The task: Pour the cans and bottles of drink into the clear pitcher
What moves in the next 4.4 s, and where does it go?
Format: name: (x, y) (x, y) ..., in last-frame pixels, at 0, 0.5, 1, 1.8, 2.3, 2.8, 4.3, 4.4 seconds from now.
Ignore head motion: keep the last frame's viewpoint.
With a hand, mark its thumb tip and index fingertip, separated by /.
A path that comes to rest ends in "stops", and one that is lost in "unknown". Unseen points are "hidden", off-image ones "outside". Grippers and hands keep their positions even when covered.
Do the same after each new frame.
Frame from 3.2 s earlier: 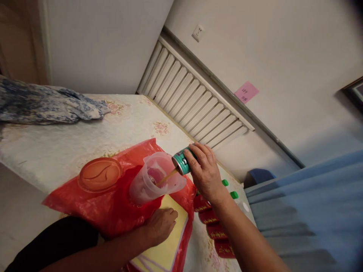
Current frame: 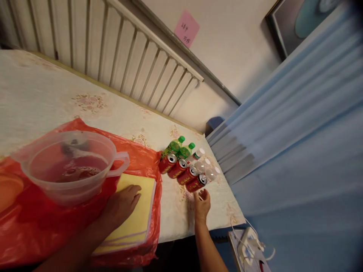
red can with black rim: (196, 183) (196, 186) (196, 188) (150, 151) (117, 143) (113, 140) (104, 140) (104, 140)
left hand: (137, 193)/(140, 191) (137, 193)/(140, 192) (137, 194)/(140, 192) (134, 199)/(138, 198) (135, 200)/(138, 200) stops
right hand: (196, 191)/(201, 188) (191, 187)/(196, 185) (190, 191)/(195, 188) (150, 157)/(153, 140) (131, 145)/(116, 126) (128, 137)/(106, 122) (121, 135)/(89, 123) (121, 136)/(89, 124)

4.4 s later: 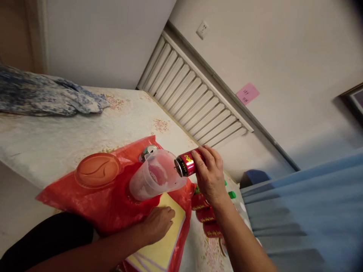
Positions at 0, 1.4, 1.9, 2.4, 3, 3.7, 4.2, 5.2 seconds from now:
red can with black rim: (189, 162) (161, 147) stops
red drink can: (213, 228) (213, 228) (213, 228) (213, 228) (220, 225) (216, 226) (203, 181) (190, 164)
right hand: (197, 163)/(191, 151) (156, 152)/(160, 146) (161, 154)/(166, 147) (195, 218)/(197, 211) (215, 226)/(222, 225) (206, 227)/(216, 221) (200, 187)/(207, 171) (198, 163)/(193, 150)

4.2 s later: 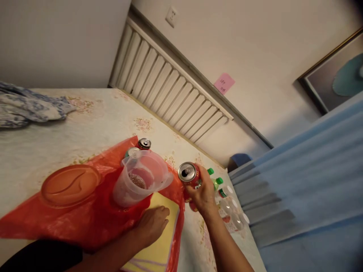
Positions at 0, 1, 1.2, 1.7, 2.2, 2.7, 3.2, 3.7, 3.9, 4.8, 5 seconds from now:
red drink can: (189, 175) (172, 162) (172, 162) (171, 162) (168, 163) (167, 163) (163, 156) (156, 150) (155, 148) stops
right hand: (187, 182)/(192, 165) (181, 160)/(173, 148) (181, 159)/(173, 148) (180, 159)/(172, 149) (179, 160)/(170, 150) (174, 164)/(169, 150) (157, 163)/(161, 157) (153, 154)/(157, 150) (151, 153)/(154, 148) (183, 203)/(186, 195) (200, 215)/(205, 212)

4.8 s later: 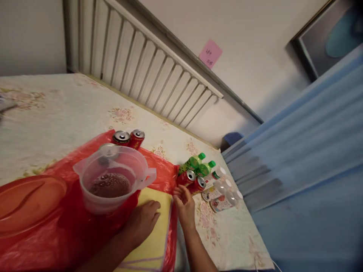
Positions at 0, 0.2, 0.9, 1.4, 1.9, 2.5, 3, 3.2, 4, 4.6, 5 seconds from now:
red drink can: (196, 186) (196, 186) (195, 190) (195, 194) (179, 174) (146, 163) (142, 162) (138, 162) (130, 162) (149, 149) (140, 152)
right hand: (175, 194)/(178, 185) (194, 201)/(199, 197) (189, 192)/(195, 188) (188, 196)/(195, 191) (179, 179)/(185, 161) (167, 160)/(156, 144) (165, 156)/(151, 143) (162, 155)/(148, 142) (157, 155)/(138, 145) (147, 159)/(152, 149) unknown

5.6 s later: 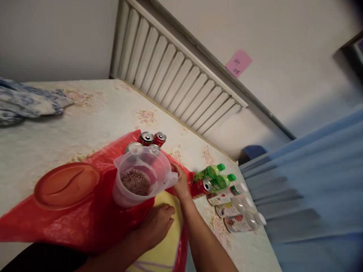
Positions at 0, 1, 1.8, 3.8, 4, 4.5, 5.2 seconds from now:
red drink can: (200, 188) (201, 189) (192, 168) (169, 162) (175, 159) (172, 152) (166, 151)

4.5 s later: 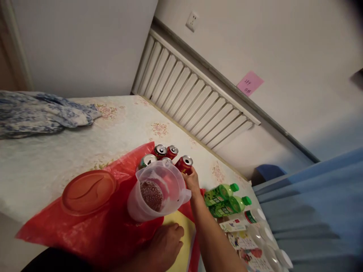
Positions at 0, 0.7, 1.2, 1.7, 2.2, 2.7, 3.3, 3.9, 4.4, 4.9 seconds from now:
clear bottle with red fruit label: (264, 259) (264, 259) (264, 259) (264, 259) (264, 255) (265, 268) outside outside outside outside
white bottle cap: (285, 260) (285, 260) (285, 260) (285, 260) (285, 260) (287, 261) outside outside outside outside
left hand: (177, 242)/(181, 243) (177, 240)/(181, 242) (177, 233)/(179, 233) (172, 237)/(176, 228) (171, 238)/(175, 229) (172, 239)/(175, 233) outside outside outside outside
right hand: (178, 171)/(183, 165) (180, 180)/(185, 171) (211, 265)/(208, 252) (217, 269)/(215, 255) (263, 266)/(275, 263) (260, 266)/(263, 260) outside outside/(224, 269) outside/(221, 268) outside/(218, 269)

